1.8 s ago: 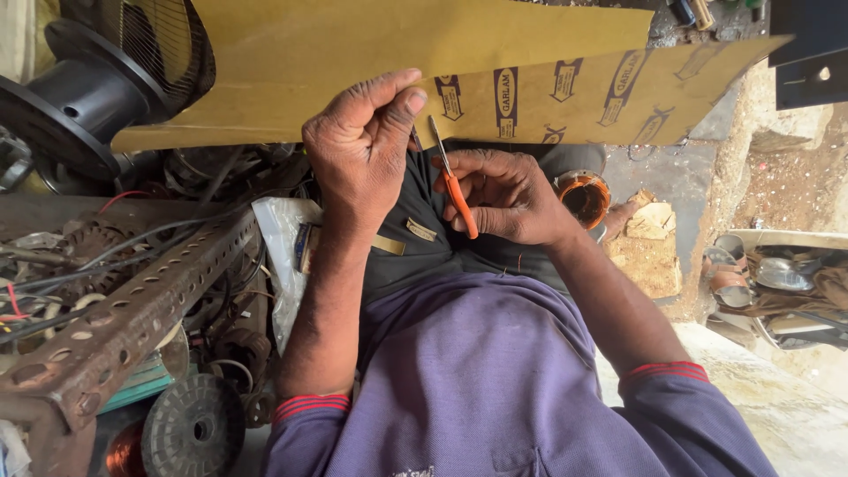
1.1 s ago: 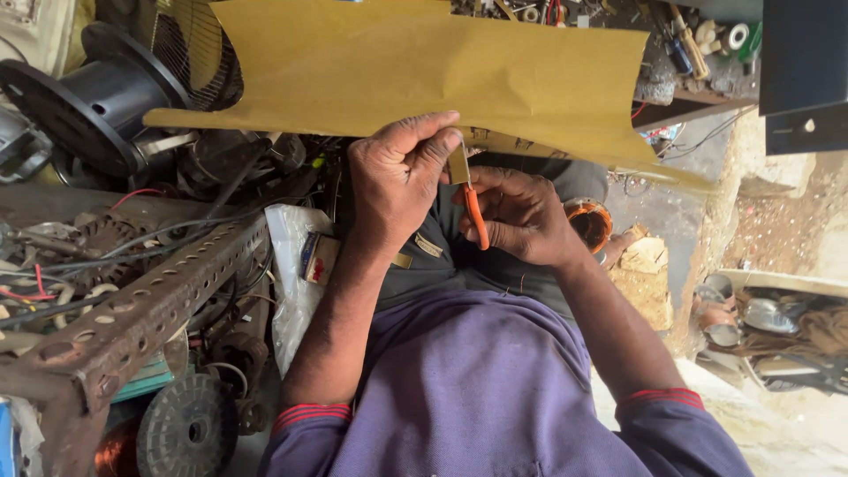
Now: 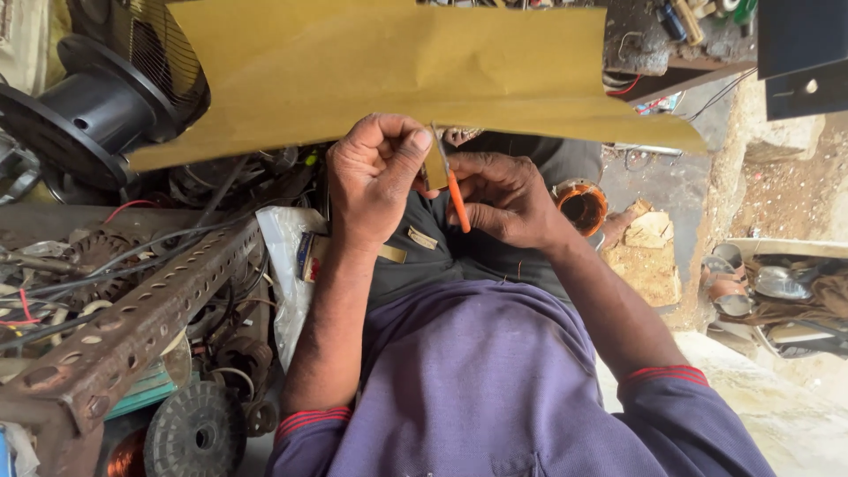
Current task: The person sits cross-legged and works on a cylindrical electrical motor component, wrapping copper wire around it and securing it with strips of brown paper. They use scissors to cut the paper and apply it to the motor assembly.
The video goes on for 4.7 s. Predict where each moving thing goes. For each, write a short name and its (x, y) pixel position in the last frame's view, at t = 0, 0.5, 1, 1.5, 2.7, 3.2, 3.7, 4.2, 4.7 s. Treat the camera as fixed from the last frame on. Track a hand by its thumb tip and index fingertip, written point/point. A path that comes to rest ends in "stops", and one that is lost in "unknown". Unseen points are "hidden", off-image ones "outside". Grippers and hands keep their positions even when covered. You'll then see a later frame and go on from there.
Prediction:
large yellow-brown paper sheet: (404, 73) (410, 69) (410, 69) (460, 58) (479, 27) (466, 1) outside (509, 36) (494, 33)
orange-handled scissors: (453, 186) (463, 172) (508, 169) (483, 157) (471, 144) (421, 126) (411, 124) (459, 150) (476, 139)
small yellow-brown paper strip: (435, 166) (419, 197) (405, 224) (395, 245) stops
left hand: (419, 140)/(419, 142) (406, 197)/(401, 170) (486, 99)/(482, 93) (458, 40)/(450, 49) (441, 23)/(429, 32) (400, 15)/(399, 25) (403, 20)/(397, 34) (414, 50)/(401, 55) (419, 31)/(398, 44)
right hand: (461, 217)/(444, 162) (470, 206)/(457, 153) (508, 208)/(495, 148) (499, 198)/(474, 141) (478, 187)/(456, 130) (425, 168)/(408, 102) (404, 166)/(403, 102) (477, 193)/(451, 138) (504, 188)/(462, 127)

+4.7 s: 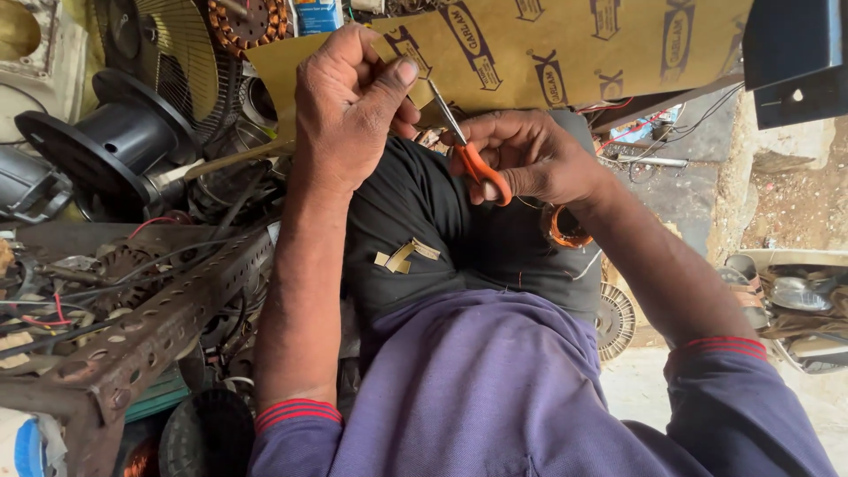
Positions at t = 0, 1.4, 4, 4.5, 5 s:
large yellow-brown paper sheet: (477, 60) (433, 83) (292, 104) (314, 106) (314, 106)
orange-handled scissors: (466, 151) (450, 145) (541, 305) (555, 269) (555, 269)
cylindrical motor stator with copper windings: (570, 225) (570, 225) (570, 225) (570, 225) (554, 205)
small yellow-brown paper strip: hidden (415, 112) hidden (546, 225) (528, 207)
left hand: (410, 60)/(393, 72) (405, 65)/(405, 78) (333, 94)/(324, 89) (538, 220)/(542, 202) (510, 199)/(511, 193)
right hand: (494, 194)/(453, 142) (457, 184)/(436, 126) (554, 331)/(551, 314) (552, 242)/(558, 224) (547, 209)/(554, 203)

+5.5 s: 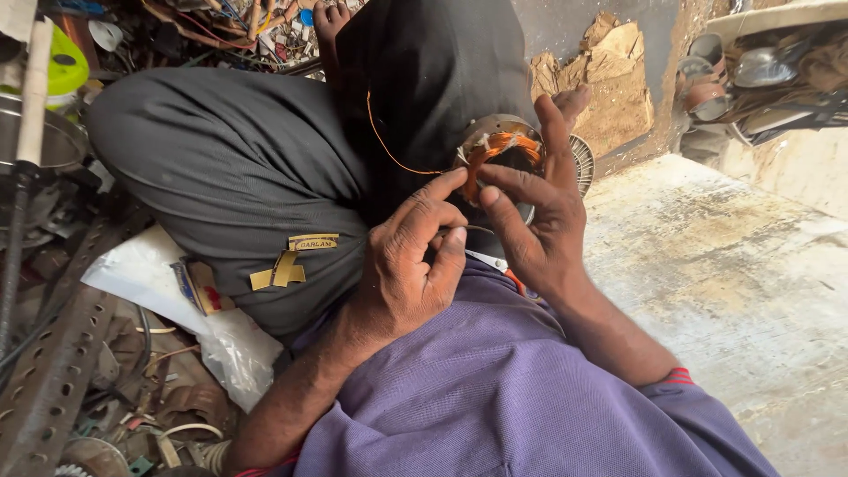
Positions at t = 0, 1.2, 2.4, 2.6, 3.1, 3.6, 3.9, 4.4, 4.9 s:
small yellow-brown paper strip: (472, 228) (474, 197) hidden hidden (461, 161) (484, 179) (487, 193) (443, 157) (485, 154)
left hand: (460, 228)/(456, 215) (451, 196)/(452, 187) (500, 260)/(492, 257) (492, 264)/(484, 261) (451, 161)/(443, 158) (470, 177)/(467, 165) (468, 187)/(468, 179) (429, 162)/(421, 160) (472, 159)/(464, 155)
right hand: (487, 194)/(483, 171) (477, 185)/(490, 170) (476, 177)/(483, 172) (475, 182)/(481, 175) (482, 186)/(481, 163) (479, 188)/(484, 163) (475, 194)/(482, 169) (477, 187)/(475, 165) (474, 181)/(476, 161)

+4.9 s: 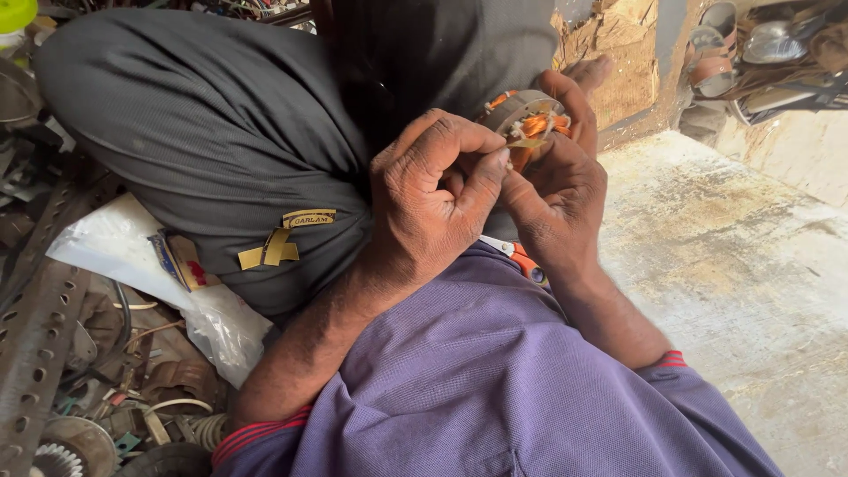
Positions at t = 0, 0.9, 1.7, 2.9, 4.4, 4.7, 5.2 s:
cylindrical motor stator with copper windings: (526, 126) (529, 128) (534, 138) (517, 162) (526, 161) (517, 167) (528, 184)
small yellow-brown paper strip: (518, 144) (541, 144) (533, 139) hidden (513, 148) hidden hidden
left hand: (503, 148)/(496, 144) (517, 151)/(518, 143) (513, 149)/(513, 136) (504, 203)/(507, 184) (496, 156)/(500, 138) (491, 150)/(491, 139) (502, 196)/(507, 169)
right hand: (498, 170)/(500, 147) (489, 170)/(497, 150) (552, 145)/(553, 122) (507, 205)/(537, 182) (531, 153)/(538, 130) (515, 147)/(523, 128) (521, 152)/(526, 134)

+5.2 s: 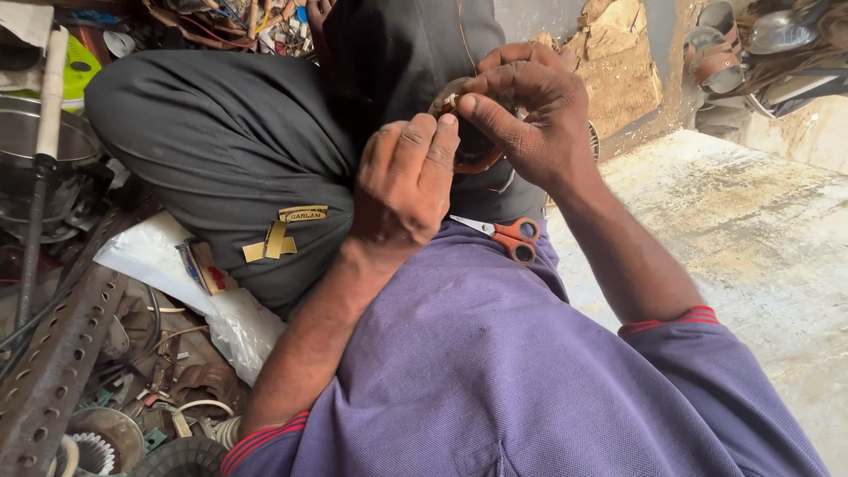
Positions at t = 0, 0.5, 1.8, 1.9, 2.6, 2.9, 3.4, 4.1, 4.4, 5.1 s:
cylindrical motor stator with copper windings: (470, 127) (471, 127) (483, 139) (483, 136) (463, 138) (463, 138) (463, 138) (481, 121) (469, 128) (479, 130)
small yellow-brown paper strip: (274, 240) (274, 240) (274, 240) (274, 240) (274, 240) (279, 247) (441, 256) (510, 182) (514, 169) (523, 140)
left hand: (446, 141)/(444, 113) (447, 133)/(442, 101) (457, 120)/(460, 114) (460, 129)/(459, 112) (252, 261)/(236, 243) (274, 239)/(261, 236) (460, 258)/(446, 238) (508, 158)/(511, 131) (504, 164)/(505, 158) (532, 143)/(489, 152)
right hand: (466, 106)/(468, 90) (464, 107)/(468, 97) (467, 97)/(479, 100) (477, 104)/(476, 95) (588, 108)/(593, 98) (566, 127)/(574, 107) (453, 278)/(448, 230) (528, 186)/(518, 180) (564, 191)/(548, 177) (537, 133)/(522, 137)

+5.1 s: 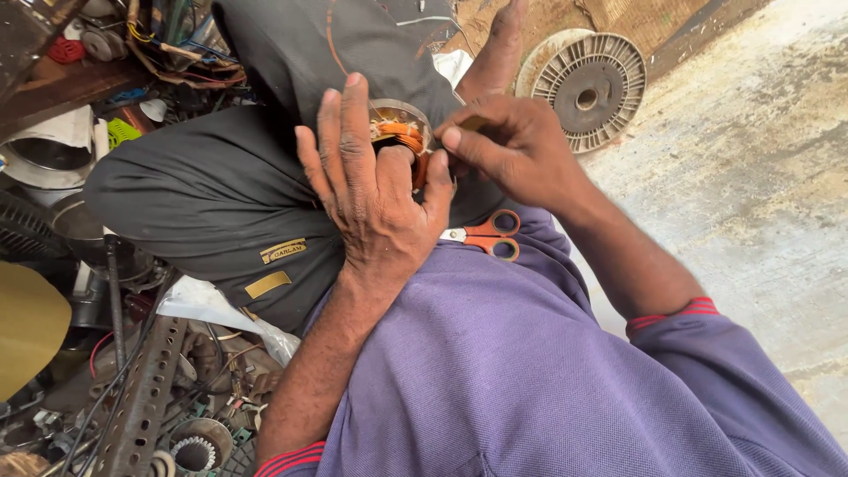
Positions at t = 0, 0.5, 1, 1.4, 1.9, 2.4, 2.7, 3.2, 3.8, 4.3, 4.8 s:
cylindrical motor stator with copper windings: (395, 146) (398, 145) (382, 159) (375, 154) (381, 143) (381, 144) (382, 136) (388, 138) (390, 137) stops
small yellow-brown paper strip: (469, 125) (477, 192) (467, 158) (459, 131) (447, 138) (449, 142) (450, 137) (475, 154) (447, 143) (417, 155) (410, 153)
left hand: (445, 151)/(407, 168) (434, 167)/(433, 163) (424, 226)/(418, 221) (423, 171)/(380, 174) (412, 161)/(391, 170) (414, 158)/(391, 172) (408, 163)/(386, 168) (400, 161)/(387, 163) (406, 162)/(391, 158) (411, 161)/(393, 159) (417, 166)/(400, 164)
right hand: (450, 135)/(443, 139) (465, 204)/(458, 203) (522, 105)/(533, 47) (439, 137)/(423, 127) (420, 141)/(410, 121) (422, 145)/(413, 123) (423, 140)/(417, 112) (464, 147)/(429, 108) (437, 155)/(439, 131) (426, 161)/(426, 144) (420, 164)/(419, 140)

